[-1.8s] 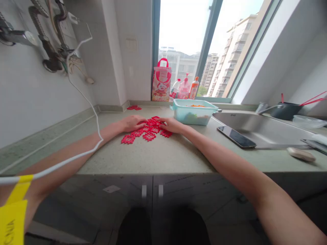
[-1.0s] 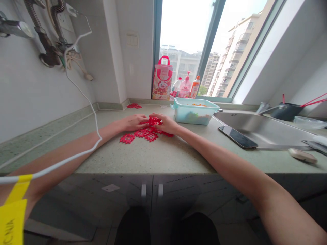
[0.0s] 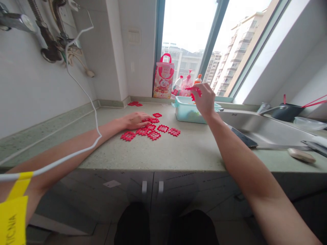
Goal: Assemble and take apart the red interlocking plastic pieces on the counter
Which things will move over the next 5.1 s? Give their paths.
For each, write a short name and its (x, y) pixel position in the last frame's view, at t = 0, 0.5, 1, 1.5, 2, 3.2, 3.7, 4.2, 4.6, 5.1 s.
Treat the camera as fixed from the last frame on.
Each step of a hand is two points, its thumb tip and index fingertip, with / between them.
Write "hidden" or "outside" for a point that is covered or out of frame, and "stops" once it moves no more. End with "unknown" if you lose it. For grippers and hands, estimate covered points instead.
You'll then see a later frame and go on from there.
small bunch of red plastic pieces: (194, 91) (193, 98) (192, 103) stops
stacked bunch of red plastic pieces: (150, 132) (150, 132) (157, 127) (156, 126) (154, 125) (153, 123) (155, 120) (155, 118) (157, 115) (158, 117)
left hand: (150, 123)/(154, 121) (149, 126)/(150, 118) (155, 131)/(157, 124) (154, 133)/(157, 122) (154, 132)/(155, 121) (157, 128)/(156, 127) (152, 123)/(151, 124) (150, 127)/(144, 125) (143, 136)/(139, 132) (147, 131)/(143, 129)
right hand: (192, 89)/(190, 88) (190, 96)/(192, 98) (157, 135)/(155, 128) (157, 137)/(153, 126) (156, 134)/(150, 121) unknown

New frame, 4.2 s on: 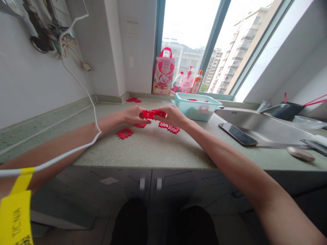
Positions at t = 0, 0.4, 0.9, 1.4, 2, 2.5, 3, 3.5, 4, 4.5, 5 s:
stacked bunch of red plastic pieces: (153, 114) (155, 110) (157, 112) (158, 114) (159, 109) (157, 110) (159, 113) (159, 115) stops
red interlocking plastic piece: (125, 133) (125, 133) (125, 133) (125, 133) (139, 125) (145, 123) stops
red interlocking plastic piece: (99, 123) (99, 123) hidden hidden hidden (101, 125) (125, 125) stops
red interlocking plastic piece: (141, 125) (142, 125) (146, 122) (146, 120) (149, 120) stops
left hand: (149, 123)/(143, 122) (142, 132)/(137, 128) (146, 127)/(141, 126) (146, 128)/(139, 123) (148, 126)/(140, 125) (121, 120)/(106, 120) (139, 124)/(130, 121) (140, 125)/(132, 122) (141, 123)/(131, 120) stops
right hand: (155, 116)/(160, 120) (156, 113)/(157, 113) (156, 112)/(166, 117) (157, 114)/(162, 117) (161, 110)/(162, 113) (160, 112)/(160, 111) (158, 111)/(161, 114) (157, 114)/(161, 117) (158, 118)/(156, 115) (158, 119)/(156, 115) (159, 117)/(158, 117)

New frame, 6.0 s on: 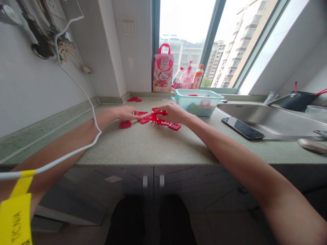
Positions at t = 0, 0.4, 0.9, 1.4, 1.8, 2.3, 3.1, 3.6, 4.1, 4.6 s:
right hand: (159, 115)/(155, 114) (158, 116)/(156, 116) (158, 116)/(156, 117) (158, 117)/(157, 118) (157, 117)/(158, 118) (158, 118)/(158, 118) (157, 120)/(161, 119) stops

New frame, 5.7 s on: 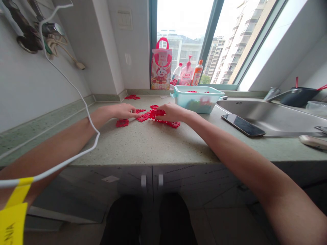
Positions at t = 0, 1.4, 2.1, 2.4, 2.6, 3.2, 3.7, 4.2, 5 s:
right hand: (156, 117)/(159, 119) (155, 120)/(159, 119) (157, 109)/(163, 112) (157, 110)/(164, 112) (157, 110)/(164, 112) (158, 111)/(163, 113) (157, 116)/(162, 117) (157, 116)/(158, 116) (157, 116)/(158, 117)

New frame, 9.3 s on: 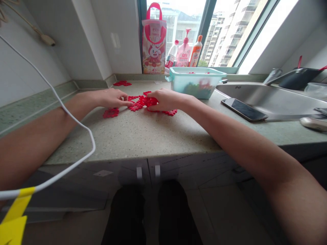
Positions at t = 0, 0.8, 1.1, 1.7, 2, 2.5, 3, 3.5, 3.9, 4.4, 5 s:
stacked bunch of red plastic pieces: (149, 101) (148, 101) (149, 101) (147, 103) (146, 104) (146, 104) (147, 104) (146, 104) (146, 104) (144, 98) (157, 67)
right hand: (149, 109)/(151, 107) (149, 109)/(151, 107) (149, 109)/(151, 107) (146, 112)/(149, 108) (146, 113)/(147, 109) (146, 112)/(148, 109) (145, 113)/(148, 109) (146, 113)/(147, 109) (146, 111)/(148, 109) (145, 102)/(149, 104) (162, 71)/(157, 66)

